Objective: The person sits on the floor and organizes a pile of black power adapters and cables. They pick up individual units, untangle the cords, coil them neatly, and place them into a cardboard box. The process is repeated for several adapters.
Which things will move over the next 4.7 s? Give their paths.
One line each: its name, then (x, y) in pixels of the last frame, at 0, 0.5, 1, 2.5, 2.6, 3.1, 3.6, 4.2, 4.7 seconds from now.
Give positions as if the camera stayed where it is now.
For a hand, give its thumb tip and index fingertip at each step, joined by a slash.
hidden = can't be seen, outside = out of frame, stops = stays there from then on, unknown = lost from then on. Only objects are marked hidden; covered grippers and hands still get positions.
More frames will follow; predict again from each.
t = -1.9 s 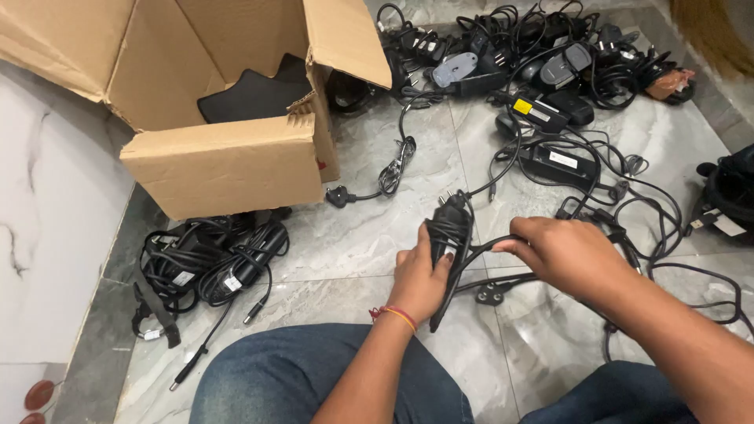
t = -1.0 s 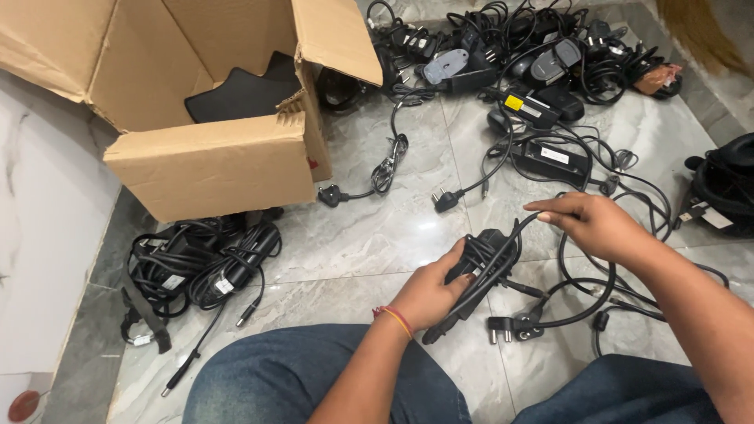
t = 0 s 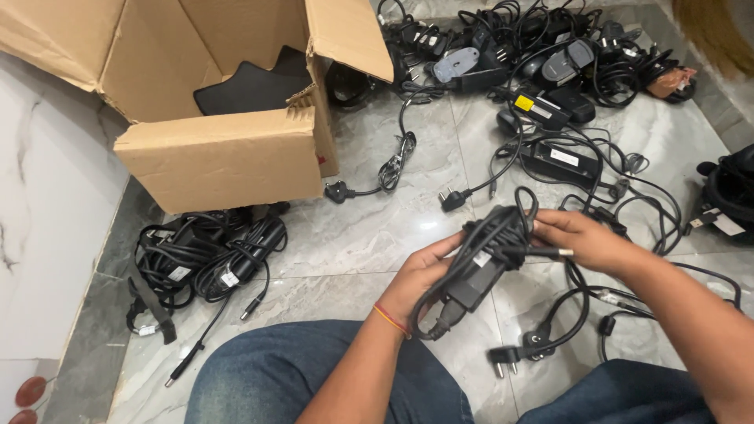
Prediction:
black power adapter with bundled cord: (481, 266) (461, 243) (415, 239) (446, 257) (447, 256) (452, 258) (452, 260) (356, 230) (217, 228)
left hand: (458, 264)/(471, 236) (445, 244)/(438, 229) (408, 233)/(381, 224) (443, 268)/(429, 231) (446, 265)/(432, 229) (444, 259)/(438, 228) (467, 275)/(428, 233) (357, 279)/(337, 211) (224, 251)/(213, 206)
right hand: (533, 227)/(522, 237) (477, 292)/(471, 259) (440, 331)/(434, 314) (473, 271)/(470, 256) (473, 269)/(476, 250) (478, 256)/(499, 212) (478, 260)/(476, 228) (509, 253)/(523, 223) (493, 254)/(502, 233)

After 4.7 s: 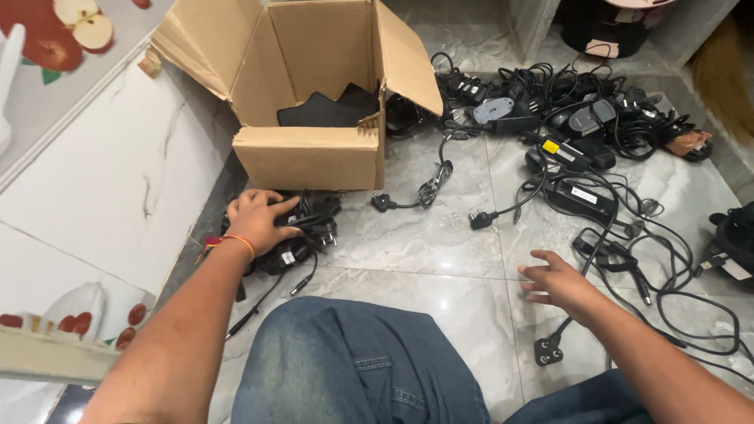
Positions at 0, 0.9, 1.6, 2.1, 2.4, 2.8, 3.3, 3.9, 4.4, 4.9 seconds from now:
black power adapter with white label and long cord: (582, 200) (582, 200) (582, 200) (582, 200) (584, 202) (556, 222) (540, 230) (547, 235) (547, 237) (553, 238)
left hand: (299, 234)/(296, 198) (399, 231)/(374, 198) (479, 286)/(471, 265) (484, 289)/(477, 270) (487, 287)/(480, 266) (486, 278)/(479, 272) (474, 290)/(473, 275) (478, 289)/(471, 273) (478, 288)/(472, 270) (477, 284)/(472, 267)
right hand: (520, 269)/(531, 256) (520, 276)/(518, 270) (579, 268)/(598, 248) (556, 280)/(566, 256) (523, 278)/(530, 261) (495, 323)/(484, 306) (534, 246)/(532, 238) (555, 263)/(579, 238) (566, 262)/(572, 247) (564, 273)/(586, 247)

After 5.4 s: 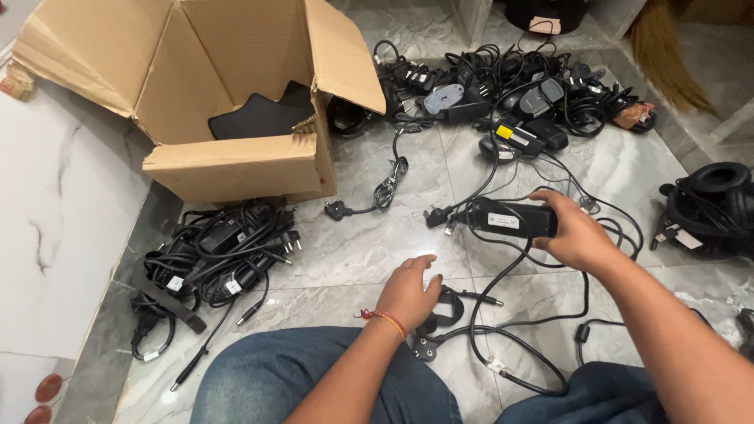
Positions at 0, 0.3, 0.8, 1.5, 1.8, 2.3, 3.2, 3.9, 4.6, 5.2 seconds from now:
black power adapter with white label and long cord: (511, 219) (491, 229) (476, 252) (480, 246) (500, 236) (528, 221) (489, 251) (435, 250) (435, 230) (423, 220)
left hand: (438, 277)/(432, 256) (431, 256)/(422, 228) (431, 250)/(428, 241) (419, 266)/(418, 243) (405, 263)/(412, 242) (385, 260)/(397, 259) (462, 301)/(445, 237) (417, 266)/(402, 228) (429, 257)/(404, 231) (418, 244)/(396, 222)
right hand: (532, 245)/(533, 195) (522, 251)/(505, 203) (508, 271)/(481, 229) (504, 262)/(492, 232) (530, 248)/(518, 220) (568, 230)/(557, 205) (524, 257)/(512, 228) (525, 259)/(501, 236) (473, 298)/(456, 272) (588, 279)/(568, 264)

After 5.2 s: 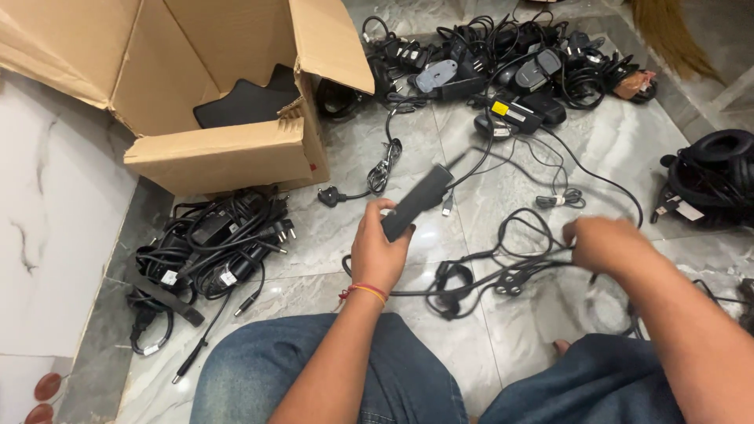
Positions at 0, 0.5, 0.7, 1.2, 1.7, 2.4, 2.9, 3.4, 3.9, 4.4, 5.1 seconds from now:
black power adapter with white label and long cord: (417, 203) (403, 202) (395, 197) (390, 204) (463, 239) (432, 233) (463, 274) (479, 277) (483, 283) (495, 280) (470, 240)
left hand: (412, 226)/(389, 205) (408, 230)/(379, 217) (403, 220)/(384, 219) (404, 229)/(378, 227) (456, 273)/(434, 254) (433, 252)/(401, 241) (449, 290)/(437, 261) (460, 294)/(455, 262) (471, 306)/(452, 282) (482, 299)/(496, 248) (465, 258)/(458, 213)
right hand: (585, 256)/(565, 242) (609, 226)/(624, 189) (606, 237)/(620, 210) (563, 239)/(557, 223) (515, 229)/(502, 211) (515, 249)/(512, 234) (518, 273)/(497, 268) (508, 254)/(494, 262) (498, 259)/(489, 262) (500, 256)/(495, 254) (491, 257)/(487, 254)

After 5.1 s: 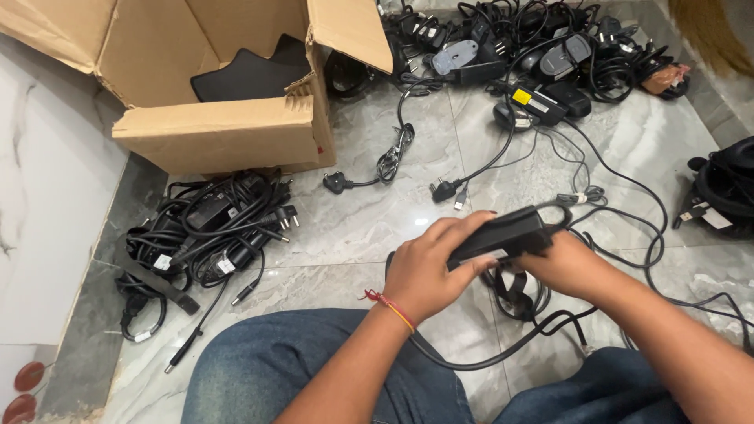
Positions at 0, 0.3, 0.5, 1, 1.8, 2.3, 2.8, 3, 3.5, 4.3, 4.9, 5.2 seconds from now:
black power adapter with white label and long cord: (495, 240) (484, 227) (480, 230) (462, 226) (486, 277) (495, 292) (503, 290) (512, 297) (512, 276) (501, 268) (443, 208) (451, 214)
left hand: (494, 263)/(488, 213) (483, 247)/(468, 203) (479, 249)/(465, 205) (457, 249)/(446, 207) (476, 295)/(492, 251) (504, 307)/(492, 274) (497, 300)/(494, 266) (505, 306)/(503, 271) (493, 271)/(492, 251) (480, 238)/(472, 261) (453, 230)/(427, 223) (458, 237)/(429, 224)
right hand: (513, 258)/(507, 253) (499, 264)/(506, 256) (500, 273)/(506, 264) (503, 285)/(507, 279) (515, 254)/(519, 242) (514, 255)/(512, 238) (544, 232)/(538, 229) (539, 234)/(548, 232) (515, 239)/(516, 257) (524, 260)/(519, 253) (498, 261)/(512, 264) (503, 278)/(511, 271)

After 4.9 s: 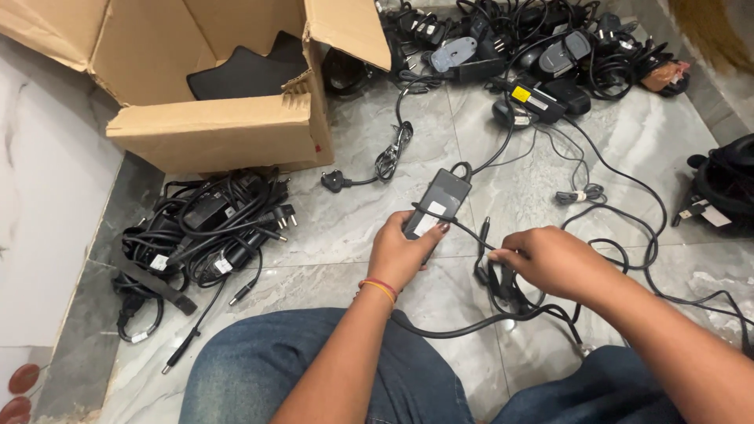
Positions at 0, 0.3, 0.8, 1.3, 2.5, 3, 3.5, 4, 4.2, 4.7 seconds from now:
black power adapter with white label and long cord: (437, 206) (445, 212) (460, 236) (485, 282) (491, 301) (497, 290) (495, 292) (501, 298) (513, 302) (517, 281)
left hand: (446, 228)/(421, 221) (452, 235)/(423, 222) (464, 261)/(435, 228) (473, 304)/(465, 268) (500, 324)/(467, 288) (477, 314)/(475, 270) (479, 314)/(476, 267) (482, 319)/(481, 279) (488, 326)/(488, 284) (500, 312)/(496, 257)
right hand: (492, 258)/(506, 261) (496, 276)/(505, 268) (502, 292)/(489, 277) (493, 275)/(485, 260) (500, 261)/(495, 248) (502, 249)/(499, 240) (498, 253)/(499, 246) (505, 256)/(500, 242) (507, 259)/(504, 248) (505, 247)/(508, 262)

